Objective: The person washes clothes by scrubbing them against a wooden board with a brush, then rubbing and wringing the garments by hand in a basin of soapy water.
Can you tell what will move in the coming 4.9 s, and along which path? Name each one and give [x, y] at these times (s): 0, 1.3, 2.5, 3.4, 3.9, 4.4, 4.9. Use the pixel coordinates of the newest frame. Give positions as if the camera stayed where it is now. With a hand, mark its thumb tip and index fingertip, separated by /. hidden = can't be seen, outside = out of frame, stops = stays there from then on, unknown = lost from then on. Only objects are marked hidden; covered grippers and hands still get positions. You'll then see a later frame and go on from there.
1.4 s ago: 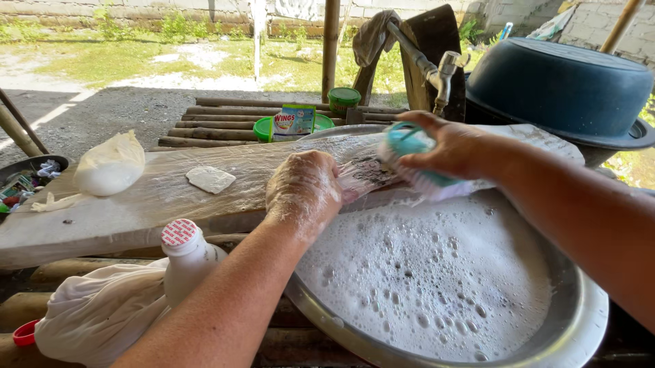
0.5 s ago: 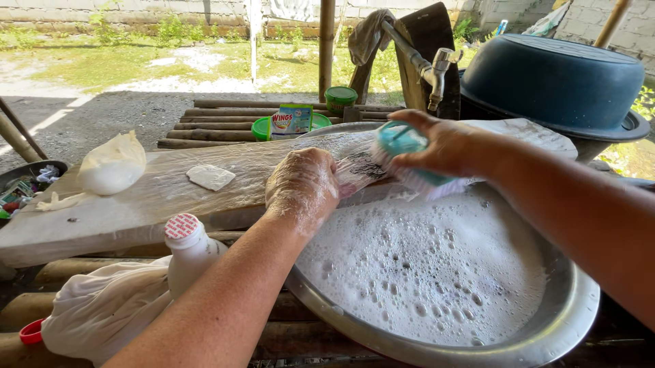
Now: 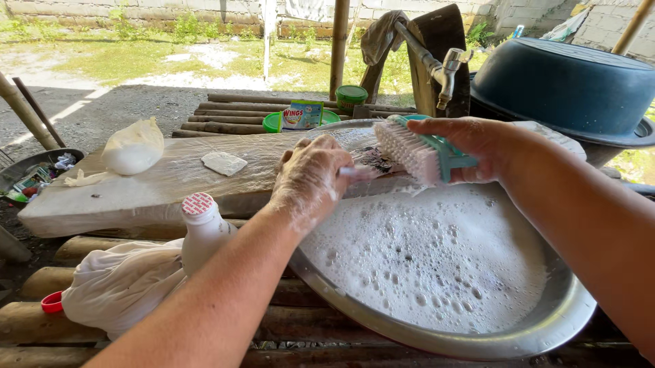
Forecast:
teal scrub brush with white bristles: [423, 150] [437, 133] [402, 145] [368, 160] [375, 162] [463, 123] [431, 137]
small pink sock with black print: [366, 164] [374, 155] [358, 160] [336, 173] [339, 171] [407, 147] [386, 146]
left hand: [354, 186]/[349, 175] [337, 165]/[333, 152] [335, 170]/[324, 156] [348, 182]/[323, 178] [346, 187]/[322, 180] [396, 154]/[386, 135] [379, 167]/[360, 153]
right hand: [415, 122]/[412, 141] [405, 148]/[395, 101] [374, 162]/[362, 110] [362, 178]/[340, 123] [369, 166]/[359, 124] [439, 121]/[453, 76] [407, 150]/[399, 107]

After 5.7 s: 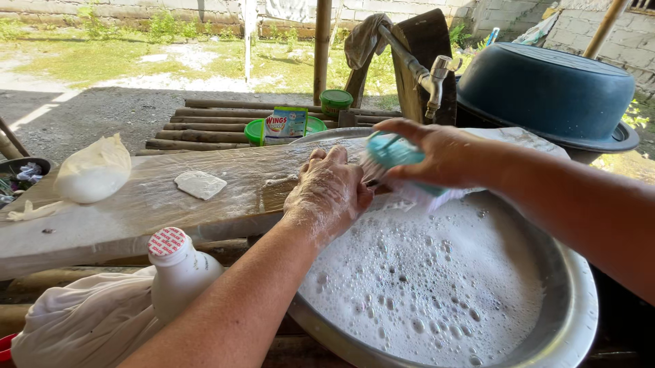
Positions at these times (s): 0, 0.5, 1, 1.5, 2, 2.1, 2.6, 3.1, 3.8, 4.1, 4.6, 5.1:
teal scrub brush with white bristles: [406, 167] [418, 162] [420, 161] [434, 157] [452, 147] [426, 150] [395, 167] [397, 172] [446, 153] [430, 162] [437, 156] [457, 143]
small pink sock with black print: [372, 176] [379, 173] [379, 173] [384, 171] [389, 171] [383, 175] [370, 182] [371, 187] [393, 177] [381, 177] [392, 174] [323, 180]
left hand: [368, 194]/[352, 187] [370, 196]/[355, 196] [370, 196]/[353, 196] [368, 197]/[350, 199] [366, 195]/[349, 196] [368, 195]/[351, 196] [367, 193]/[349, 195] [366, 197]/[352, 199] [367, 196]/[346, 201] [369, 196]/[344, 203] [371, 197]/[344, 200] [405, 169]/[391, 166]
right hand: [391, 180]/[381, 133] [399, 175]/[388, 131] [400, 175]/[391, 129] [407, 172]/[397, 126] [423, 160]/[416, 112] [410, 167]/[400, 118] [387, 179]/[375, 129] [391, 183]/[375, 134] [415, 164]/[408, 114] [411, 177]/[396, 128] [419, 167]/[406, 121] [449, 120]/[447, 99]

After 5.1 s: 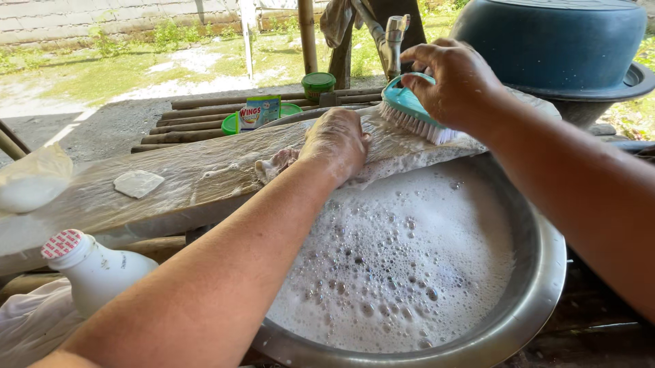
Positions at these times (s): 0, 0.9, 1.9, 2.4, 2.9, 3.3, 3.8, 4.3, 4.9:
teal scrub brush with white bristles: [419, 108] [441, 112] stops
small pink sock with black print: [280, 166] hidden [374, 260] [387, 242] [378, 264] [389, 235] [346, 199] [380, 271] [387, 249]
left hand: [365, 144]/[353, 143] [347, 166]/[374, 158] [333, 198]/[369, 207] [349, 187]/[386, 191] [347, 163]/[385, 170] [338, 160]/[388, 177] [353, 159]/[395, 163] [329, 160]/[373, 177] [366, 149]/[394, 183]
right hand: [402, 84]/[403, 61] [325, 182]/[352, 200] [409, 225]/[404, 225] [352, 168]/[371, 208] [326, 173]/[358, 207] [354, 155]/[375, 191] [322, 187]/[343, 202] [334, 177]/[345, 206] [348, 159]/[356, 188]

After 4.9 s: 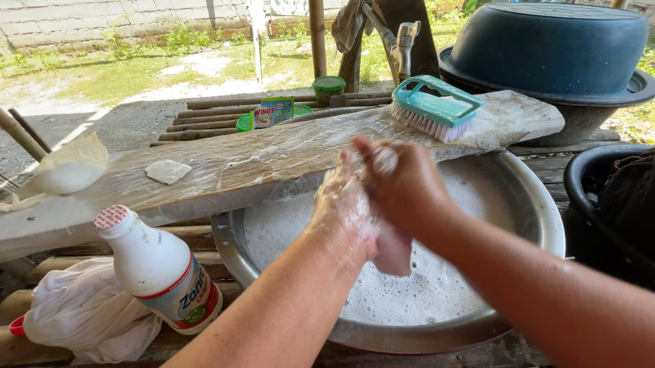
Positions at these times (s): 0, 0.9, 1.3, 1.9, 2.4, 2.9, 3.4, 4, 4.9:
small pink sock with black print: [389, 233] [360, 195] [361, 176] [369, 204] [386, 197] [396, 237] [386, 204] [383, 164] [378, 200]
left hand: [372, 143]/[396, 175] [367, 140]/[378, 169] [364, 134]/[385, 152] [361, 148]/[385, 168] [356, 134]/[371, 166] [348, 133]/[398, 144] [347, 132]/[372, 153] [367, 112]/[364, 138] [352, 110]/[370, 150]
right hand: [356, 148]/[362, 176] [366, 176]/[358, 158] [359, 150]/[355, 158] [345, 181]/[351, 181] [384, 143]/[374, 170] [346, 148]/[360, 172] [386, 120]/[381, 145] [405, 104]/[402, 114] [371, 112]/[362, 133]

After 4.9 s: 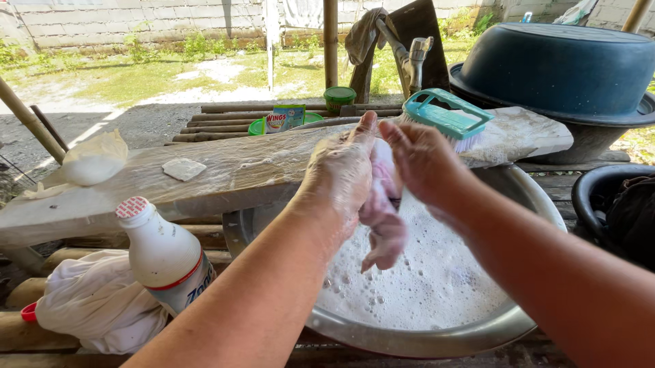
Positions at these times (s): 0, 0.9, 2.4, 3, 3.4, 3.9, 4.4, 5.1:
small pink sock with black print: [384, 208] [381, 248] [386, 196] [380, 209] [377, 196] [362, 221] [383, 228] [358, 206]
left hand: [362, 120]/[377, 159] [365, 127]/[402, 156] [365, 155]/[387, 177] [373, 194]/[385, 203] [344, 170]/[382, 178] [380, 168]/[390, 189] [385, 176]/[395, 197] [345, 159]/[369, 172]
right hand: [380, 122]/[370, 143] [357, 150]/[367, 173] [391, 175]/[389, 180] [376, 164]/[378, 186] [376, 158]/[376, 191] [349, 174]/[370, 208] [348, 166]/[358, 190] [347, 181]/[373, 197]

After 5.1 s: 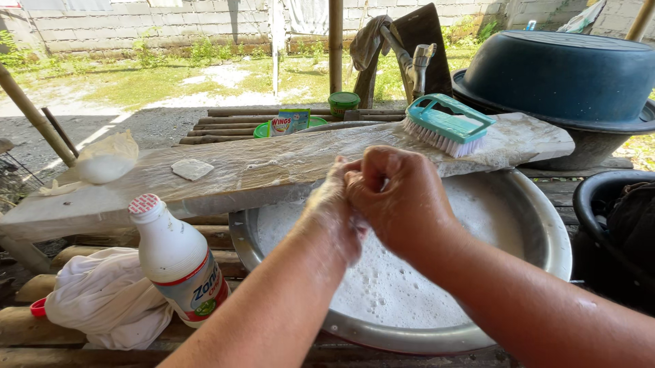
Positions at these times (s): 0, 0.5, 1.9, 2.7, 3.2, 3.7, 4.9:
small pink sock with black print: [360, 204] [385, 197] [369, 161] [391, 173] [384, 179] [373, 197] [347, 176]
left hand: [348, 158]/[371, 172] [373, 159]/[393, 164] [337, 135]/[361, 148] [371, 135]/[386, 153] [361, 149]/[387, 170] [345, 152]/[358, 167] [354, 156]/[373, 157]
right hand: [349, 180]/[375, 196] [376, 132]/[386, 134] [390, 130]/[396, 153] [378, 130]/[390, 140] [352, 139]/[360, 159] [401, 178]/[391, 193] [347, 187]/[347, 180]

